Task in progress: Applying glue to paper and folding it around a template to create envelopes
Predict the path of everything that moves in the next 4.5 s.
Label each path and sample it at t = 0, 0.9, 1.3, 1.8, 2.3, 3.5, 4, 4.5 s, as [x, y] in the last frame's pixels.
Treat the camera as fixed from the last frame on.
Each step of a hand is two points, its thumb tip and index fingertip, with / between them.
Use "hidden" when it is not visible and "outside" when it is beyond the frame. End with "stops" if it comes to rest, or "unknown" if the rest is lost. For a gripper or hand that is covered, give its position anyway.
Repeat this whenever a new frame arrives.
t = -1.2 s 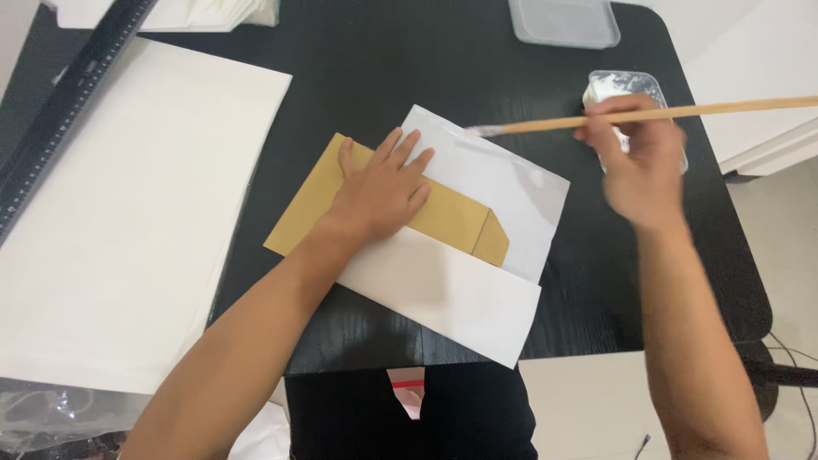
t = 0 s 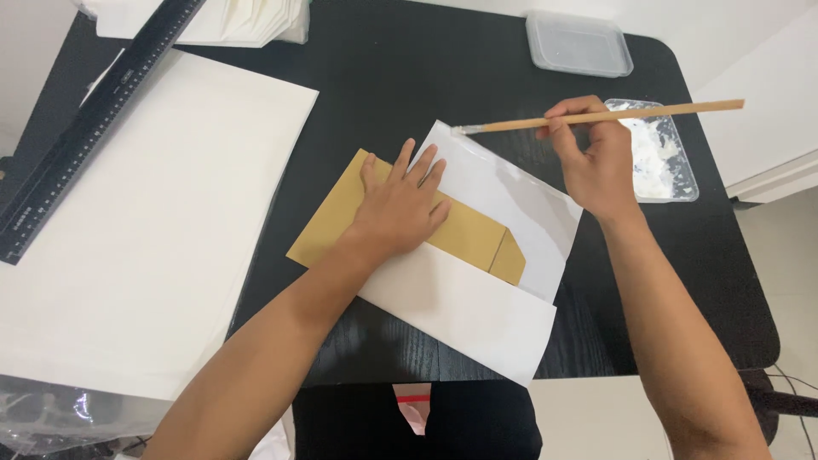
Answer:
long wooden glue brush: [598, 118] [755, 116] [764, 114] [768, 113] [769, 118] [578, 124] [588, 130] [583, 120]
right hand: [552, 118]/[545, 118] [725, 124]/[714, 133] [738, 120]/[729, 127] [733, 123]/[719, 134] [764, 114]/[759, 116] [541, 123]/[538, 121] [549, 129]/[548, 126] [548, 117]/[546, 115]

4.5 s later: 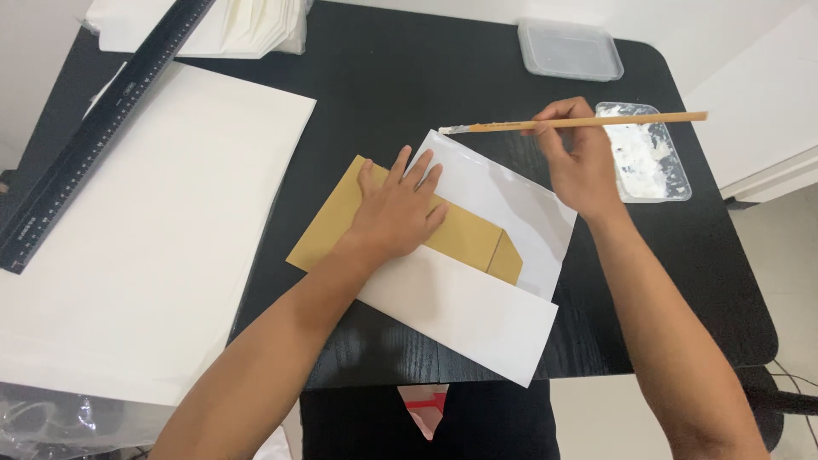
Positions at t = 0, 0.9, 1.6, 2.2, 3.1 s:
long wooden glue brush: [574, 123] [561, 61] [490, 42] [563, 97] [555, 53]
right hand: [540, 120]/[538, 118] [538, 73]/[534, 86] [472, 72]/[464, 96] [521, 106]/[504, 111] [517, 92]/[510, 117]

